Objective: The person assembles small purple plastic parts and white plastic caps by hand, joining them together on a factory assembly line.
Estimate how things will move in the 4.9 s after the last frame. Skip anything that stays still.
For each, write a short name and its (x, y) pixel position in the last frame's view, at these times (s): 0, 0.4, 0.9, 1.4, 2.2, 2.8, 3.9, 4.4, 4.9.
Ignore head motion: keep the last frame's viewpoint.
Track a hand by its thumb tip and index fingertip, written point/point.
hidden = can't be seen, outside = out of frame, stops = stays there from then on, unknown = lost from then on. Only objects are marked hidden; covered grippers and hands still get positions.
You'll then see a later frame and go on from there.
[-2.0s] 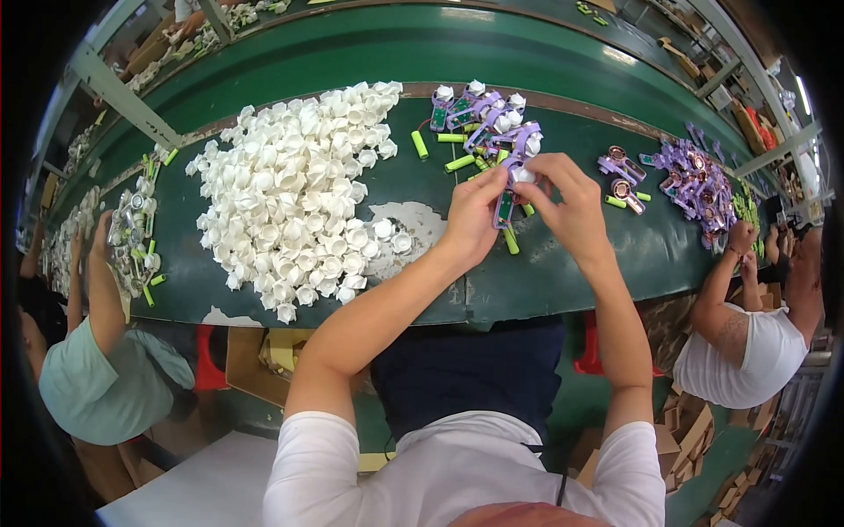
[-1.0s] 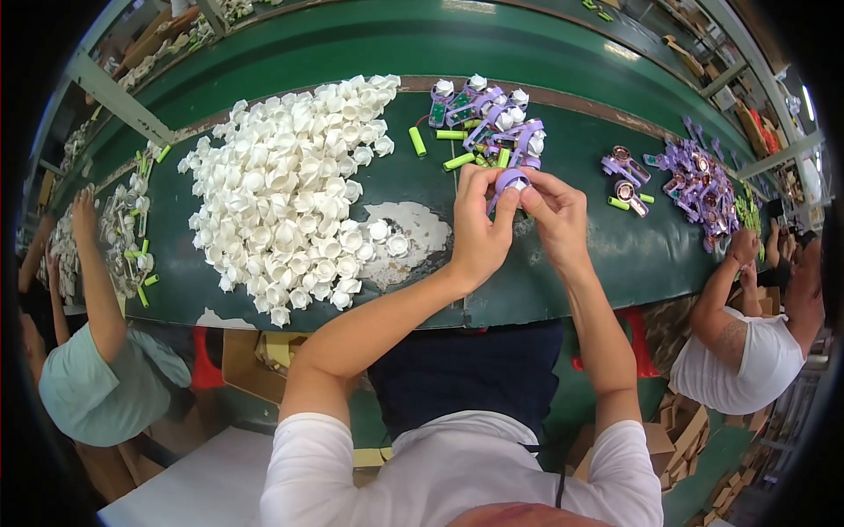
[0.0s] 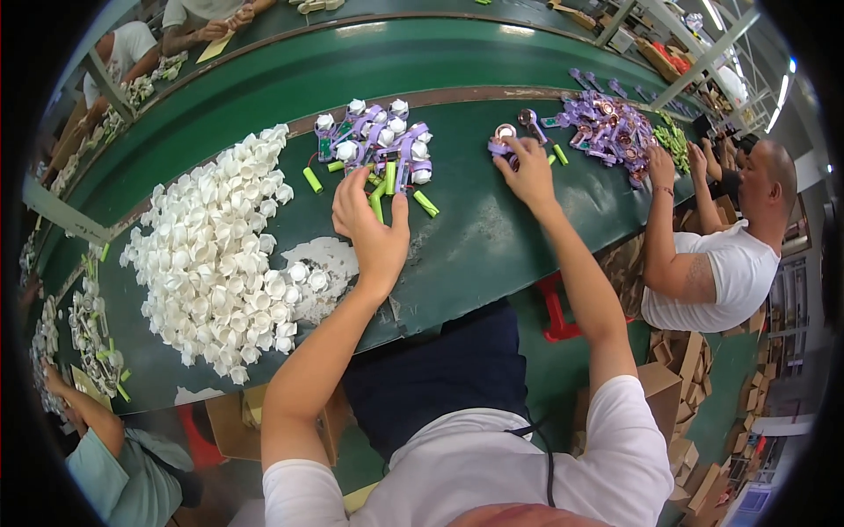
purple mini fan body with green battery: (505, 140) (456, 210) (457, 211) (407, 195) (303, 153) (335, 155) (400, 171) (390, 159) (412, 145)
white plastic cap: hidden hidden hidden hidden hidden (387, 241) (411, 180) (397, 145) (415, 151)
purple mini fan body with green battery: (493, 202) (472, 231) (485, 241) (469, 229) (461, 231) (461, 231) (461, 231) (461, 231) (455, 225)
purple mini fan body with green battery: (498, 148) (461, 197) (458, 211) stops
left hand: (400, 198)/(369, 171) (453, 234)/(448, 203) (445, 228)/(444, 195) (404, 177)/(406, 170) (284, 142)/(306, 125) (314, 146)/(334, 135) (411, 191)/(393, 163) (402, 186)/(384, 171) (481, 280)/(487, 246)
right hand: (497, 162)/(505, 138) (457, 242)/(464, 203) (496, 266)/(499, 239) (505, 231)/(504, 211) (348, 275)/(336, 263) (386, 251)/(396, 232) (418, 193)/(418, 152) (405, 150)/(401, 139) (326, 274)/(303, 257)

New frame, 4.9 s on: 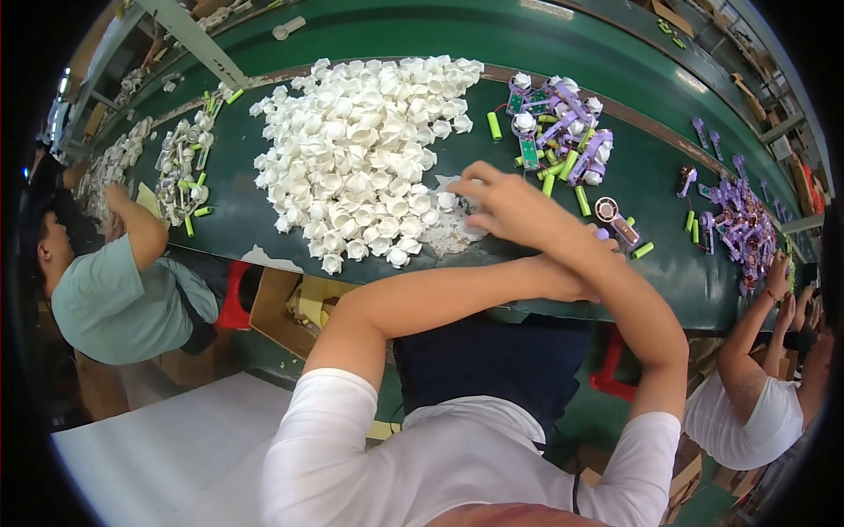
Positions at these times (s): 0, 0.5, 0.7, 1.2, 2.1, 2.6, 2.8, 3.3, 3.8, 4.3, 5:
purple mini fan body with green battery: (601, 236) (595, 227) (592, 223) (563, 185) (599, 180) (592, 184) (579, 146) hidden hidden hidden hidden
white plastic cap: (447, 200) (612, 174) (647, 214) (610, 221) (613, 194) (608, 193) (594, 148) hidden hidden hidden hidden
purple mini fan body with green battery: (615, 217) (615, 217) (615, 217) (615, 217) (615, 217) (615, 217) (615, 217) (619, 219) (600, 198) (541, 96) (595, 161)
left hand: (596, 296)/(617, 270) (589, 226)/(605, 213) (593, 198)/(603, 187) (573, 179)/(577, 159) (599, 193)/(602, 172) (600, 207)/(601, 174) (581, 167)/(567, 137) (558, 201)/(581, 186) (603, 205)/(598, 169) (511, 90)/(503, 36) (563, 138)/(587, 135)
right hand: (475, 214)/(463, 188) (589, 190)/(599, 165) (627, 226)/(639, 205) (587, 234)/(599, 214) (596, 205)/(608, 189) (603, 198)/(600, 169) (589, 153)/(587, 143) (617, 222)/(625, 208) (596, 230)/(607, 218) (439, 230)/(435, 207) (583, 180)/(606, 161)

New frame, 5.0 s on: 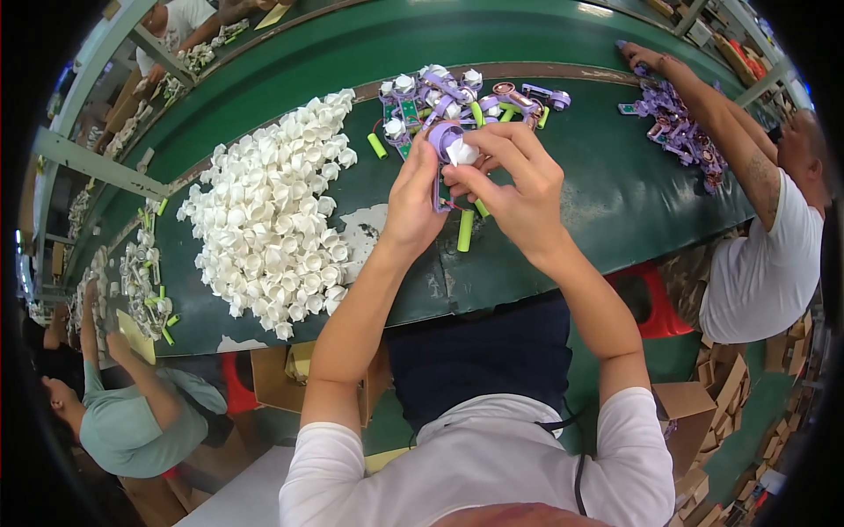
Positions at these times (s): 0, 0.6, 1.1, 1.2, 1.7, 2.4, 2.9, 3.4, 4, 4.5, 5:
purple mini fan body with green battery: (444, 152) (455, 143) (455, 145) (437, 126) hidden hidden hidden hidden hidden hidden hidden
white plastic cap: (462, 152) (471, 154) (463, 147) (450, 122) hidden hidden hidden hidden hidden hidden hidden
purple mini fan body with green battery: (513, 96) (513, 96) (513, 96) (513, 96) (528, 100) (558, 108) (465, 159) (459, 153) (434, 139) (430, 138) (458, 147)
white plastic cap: hidden hidden hidden hidden hidden hidden hidden (368, 224) (422, 226) (486, 231) (484, 145)
purple mini fan body with green battery: (530, 122) (530, 122) (530, 122) (531, 124) (537, 133) (571, 132) (544, 178) stops
left hand: (422, 137)/(451, 119) (469, 163)/(466, 141) (471, 165)/(453, 140) (458, 152)/(415, 124) (469, 173)/(440, 134) (479, 164)/(472, 143) (481, 157)/(471, 136) (497, 172)/(492, 121) (468, 156)/(453, 108) (458, 156)/(447, 127) (490, 175)/(479, 138)
right hand: (456, 170)/(471, 139) (474, 176)/(475, 136) (467, 147)/(461, 135) (454, 120)/(460, 109) (520, 106)/(534, 100) (565, 138)/(575, 120) (485, 208)/(481, 193) (390, 257)/(368, 235) (439, 221)/(433, 212) (488, 252)/(484, 221) (481, 162)/(487, 134)

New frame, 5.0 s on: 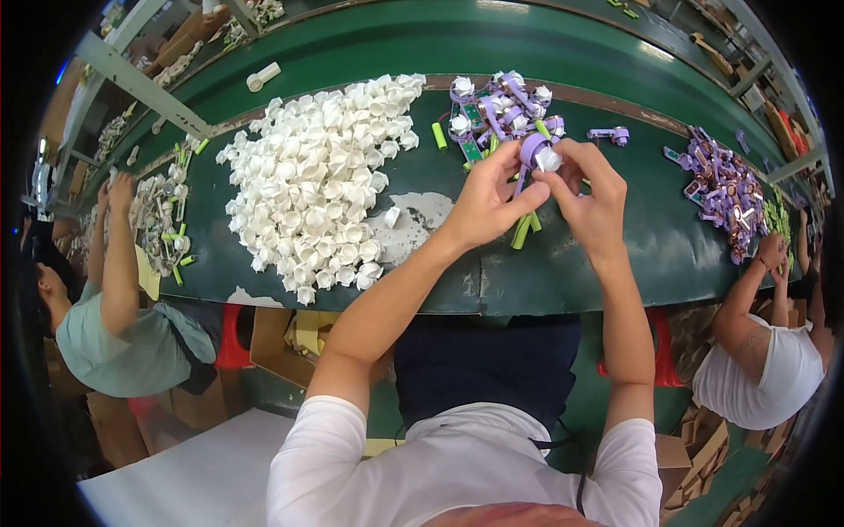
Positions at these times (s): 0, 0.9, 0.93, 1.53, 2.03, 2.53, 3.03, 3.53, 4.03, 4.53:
purple mini fan body with green battery: (533, 155) (513, 130) (513, 130) (513, 130) hidden hidden hidden hidden hidden hidden
white plastic cap: (547, 159) (525, 116) (525, 116) hidden hidden hidden hidden hidden hidden hidden
purple mini fan body with green battery: (609, 134) (609, 134) (609, 134) (615, 146) (520, 179) (575, 204) (561, 193) (528, 151) (531, 161) (524, 162)
white plastic cap: (392, 216) (392, 216) (392, 216) (392, 216) (392, 216) (403, 213) (400, 223) (536, 142) (544, 160) (534, 167)
left hand: (549, 188)/(545, 152) (512, 158)/(493, 130) (508, 158)/(487, 125) (553, 203)/(554, 168) (550, 192)/(547, 171) (574, 224)/(576, 199) (572, 214)/(572, 183) (554, 181)/(545, 144) (554, 184)/(543, 149) (545, 174)/(532, 149)
right hand: (541, 175)/(553, 150) (538, 127)/(542, 118) (551, 115)/(559, 104) (618, 155)/(614, 138) (500, 208)/(469, 163) (425, 221)/(423, 209) (413, 221)/(401, 203) (546, 151)/(548, 122) (548, 174)/(548, 147) (544, 185)/(549, 148)

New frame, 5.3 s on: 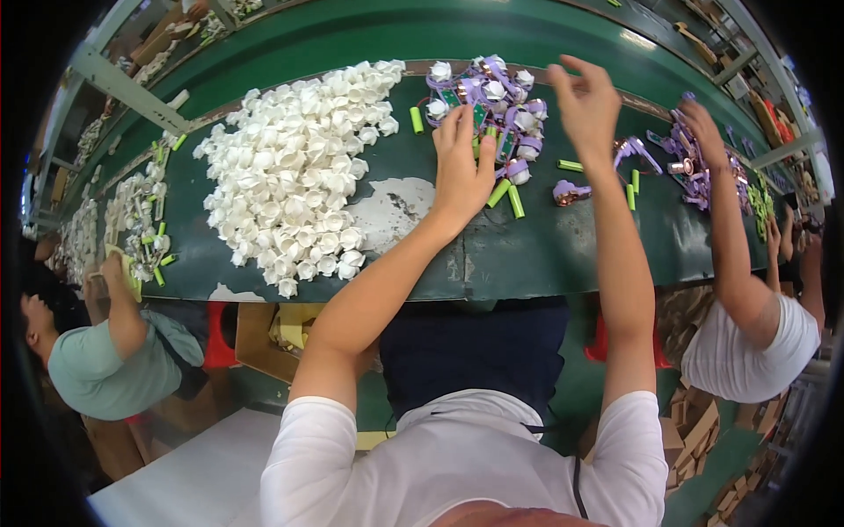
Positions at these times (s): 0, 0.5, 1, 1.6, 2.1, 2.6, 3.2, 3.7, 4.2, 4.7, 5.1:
purple mini fan body with green battery: (571, 192) (571, 192) (544, 228) (574, 214) (563, 201) (541, 183) (508, 158) (513, 154) (531, 159) (532, 104) (521, 126)
white plastic cap: hidden hidden hidden (362, 235) (406, 192) (420, 192) (544, 140) (521, 159) (539, 170) (535, 114) hidden
purple mini fan body with green battery: (625, 150) (610, 176) (580, 213) (571, 223) stops
purple mini fan body with green battery: (644, 154) (634, 191) (596, 202) (614, 210) stops
left hand: (491, 139)/(468, 106) (556, 225)/(564, 188) (541, 238)/(550, 234) (576, 233)/(575, 203) (567, 205)/(567, 211) (571, 231)/(566, 237) (490, 126)/(526, 133) (493, 131)/(524, 131) (542, 180)/(535, 143) (502, 141)/(466, 103) (516, 166)/(510, 114)
right hand: (552, 76)/(568, 62) (598, 164)/(600, 156) (588, 194)/(592, 173) (373, 244)/(365, 223) (405, 180)/(408, 186) (426, 198)/(420, 180) (530, 156)/(539, 131) (521, 174)/(530, 153) (545, 177)/(543, 143) (539, 118)/(544, 91) (526, 161)/(515, 151)

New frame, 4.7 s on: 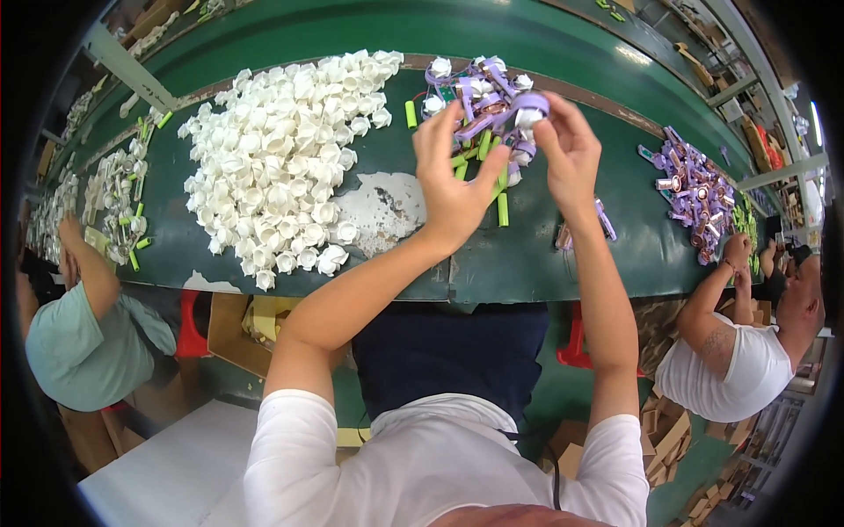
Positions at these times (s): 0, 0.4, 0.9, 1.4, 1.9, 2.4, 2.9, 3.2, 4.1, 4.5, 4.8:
purple mini fan body with green battery: (525, 109) (514, 131) (492, 107) hidden hidden hidden hidden hidden hidden hidden hidden
purple mini fan body with green battery: (564, 235) (564, 235) (564, 235) (560, 213) (516, 215) (436, 140) (475, 129) (512, 147) (552, 185) (545, 191) (555, 200)
purple mini fan body with green battery: (603, 219) (603, 219) (588, 216) (574, 214) (546, 232) (549, 198) (549, 198) (549, 198) (549, 198) (549, 198) hidden
white plastic cap: hidden hidden hidden hidden hidden hidden hidden (449, 255) (533, 188) (529, 195) (542, 214)
left hand: (492, 145)/(459, 104) (508, 171)/(505, 118) (486, 151)/(475, 132) (537, 229)/(535, 189) (536, 201)/(533, 177) (443, 101)/(483, 72) (394, 87)/(446, 57) (441, 95)/(488, 89) (515, 166)/(519, 160) (536, 205)/(528, 175) (546, 229)/(545, 184)
right hand: (532, 124)/(538, 98) (515, 166)/(507, 156) (516, 124)/(511, 93) (551, 214)/(572, 195) (539, 225)/(547, 198) (461, 218)/(461, 190) (378, 242)/(389, 238) (454, 257)/(474, 260) (524, 204)/(540, 181) (531, 213)/(548, 187) (554, 220)/(567, 184)

